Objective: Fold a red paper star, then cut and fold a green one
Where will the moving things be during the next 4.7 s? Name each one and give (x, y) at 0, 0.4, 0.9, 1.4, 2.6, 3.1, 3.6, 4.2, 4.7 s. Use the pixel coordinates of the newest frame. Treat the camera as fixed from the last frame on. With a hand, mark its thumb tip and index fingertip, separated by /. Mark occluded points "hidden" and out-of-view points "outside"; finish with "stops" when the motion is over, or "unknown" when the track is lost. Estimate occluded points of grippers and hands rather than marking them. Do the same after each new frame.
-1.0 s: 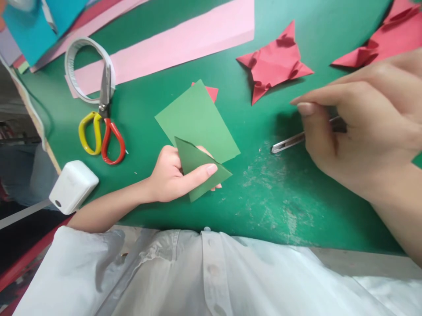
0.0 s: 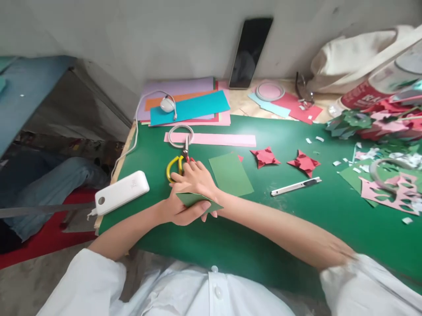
scissors with red and yellow handles: (185, 158) (203, 166) (233, 183) (219, 198) hidden (220, 203) stops
folded green paper: (198, 202) (183, 172) (177, 162) (178, 165) (180, 166) (180, 165) (178, 165) stops
left hand: (210, 203)/(216, 205) (200, 170)/(202, 182) (193, 166)/(190, 178) (196, 175)/(189, 188) (199, 179)/(188, 190) stops
right hand: (173, 183)/(176, 178) (208, 180)/(206, 173) (208, 196)/(224, 182) (207, 216)/(212, 201) unknown

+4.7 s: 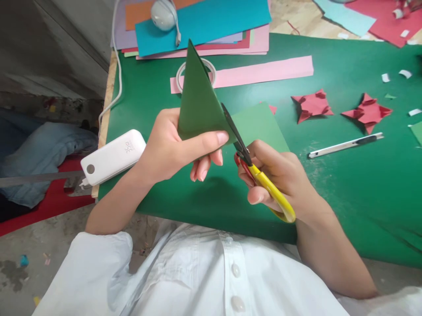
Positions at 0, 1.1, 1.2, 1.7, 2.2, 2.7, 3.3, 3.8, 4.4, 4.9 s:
folded green paper: (200, 107) (206, 112) (204, 116) (206, 125) (218, 138) (222, 148) (220, 150) stops
left hand: (244, 131)/(216, 156) (215, 102)/(215, 136) (213, 103)/(209, 127) (217, 104)/(216, 125) (233, 124)/(228, 136) (246, 138)/(235, 148) (235, 133)/(226, 145) (233, 132)/(226, 145) (238, 134)/(228, 146) (235, 131)/(222, 148)
right hand: (250, 201)/(251, 173) (238, 184)/(254, 175) (238, 183)/(253, 174) (262, 201)/(251, 176) (259, 201)/(239, 171) (255, 203)/(241, 170) (249, 202)/(245, 169) (240, 198)/(246, 170) (238, 192)/(246, 170) (237, 187)/(247, 171)

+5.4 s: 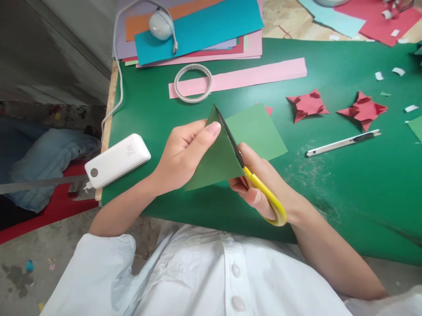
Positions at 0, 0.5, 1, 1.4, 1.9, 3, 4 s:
scissors with red and yellow handles: (246, 169) (246, 168) (245, 168) (258, 159) (242, 169) stops
folded green paper: (216, 157) (221, 168) (220, 168) (218, 163) (216, 153) (213, 156) (213, 155)
left hand: (218, 119)/(192, 151) (231, 131)/(203, 161) (235, 131)/(203, 160) (226, 127)/(196, 156) (224, 117)/(191, 150) (229, 129)/(196, 150) (222, 129)/(220, 143)
right hand: (247, 196)/(241, 173) (251, 195)/(239, 169) (255, 197)/(236, 169) (276, 187)/(246, 163) (243, 195)/(236, 171) (234, 193)/(236, 169) (231, 188)/(238, 170)

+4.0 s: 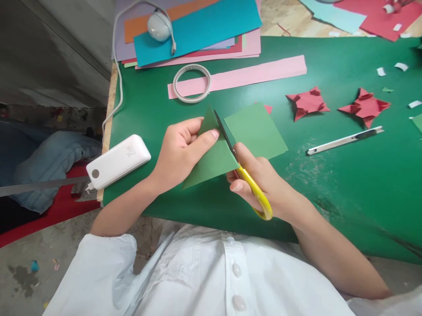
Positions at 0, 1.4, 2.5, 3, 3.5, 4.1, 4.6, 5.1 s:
scissors with red and yellow handles: (240, 168) (205, 141) (193, 133) stops
folded green paper: (212, 154) (196, 139) (272, 149) (264, 152) (262, 159) (264, 157) (266, 160) (268, 152)
left hand: (221, 128)/(218, 142) (196, 103)/(191, 123) (275, 137)/(261, 139) (264, 142)/(261, 141) (274, 150)/(268, 141) (273, 172)/(277, 139) (268, 182)/(281, 132) (264, 173)/(279, 131)
right hand: (229, 187)/(238, 169) (196, 169)/(188, 153) (279, 154)/(289, 120) (287, 161)/(278, 157) (279, 168)/(262, 165) (275, 167)/(268, 159) (275, 162)/(284, 148) (277, 159)/(283, 146)

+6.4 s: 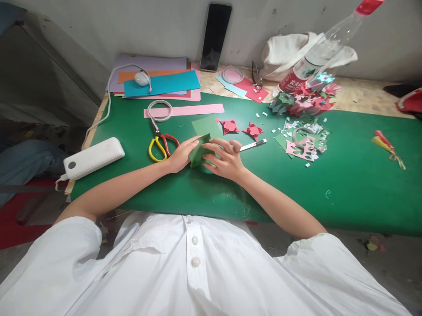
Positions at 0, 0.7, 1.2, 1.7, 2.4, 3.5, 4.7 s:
folded green paper: (199, 151) (203, 143) (204, 147) (209, 150) (208, 152) (208, 156) (208, 162)
left hand: (201, 140)/(208, 137) (202, 147)/(207, 132) (207, 148)/(208, 137) (211, 149)/(206, 150) (214, 155)/(209, 152) (214, 153)/(209, 156) (205, 157)/(205, 155)
right hand: (203, 161)/(205, 160) (204, 159)/(201, 158) (205, 164)/(202, 164) (207, 154)/(209, 156) (209, 150)/(215, 154) (208, 148)/(212, 153) (210, 149)/(211, 154)

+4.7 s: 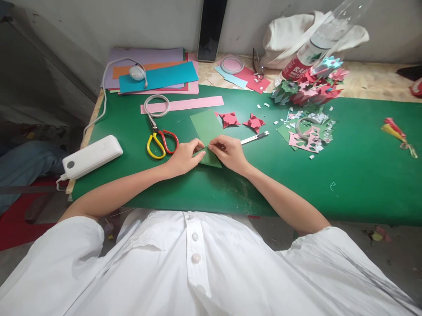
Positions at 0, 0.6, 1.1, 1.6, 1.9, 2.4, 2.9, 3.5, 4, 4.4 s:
folded green paper: (208, 157) (207, 158) (207, 158) (208, 158) (206, 155) (203, 157) (204, 157) (201, 166) (205, 163) (202, 163)
left hand: (205, 152)/(205, 150) (208, 181)/(207, 160) (209, 183)/(207, 161) (216, 192)/(220, 167) (217, 193)/(222, 170) (200, 185)/(195, 157) (192, 170)/(193, 155) (185, 168)/(194, 169) (189, 175)/(198, 172) (185, 172)/(191, 170)
right hand: (210, 144)/(211, 149) (204, 148)/(204, 140) unknown

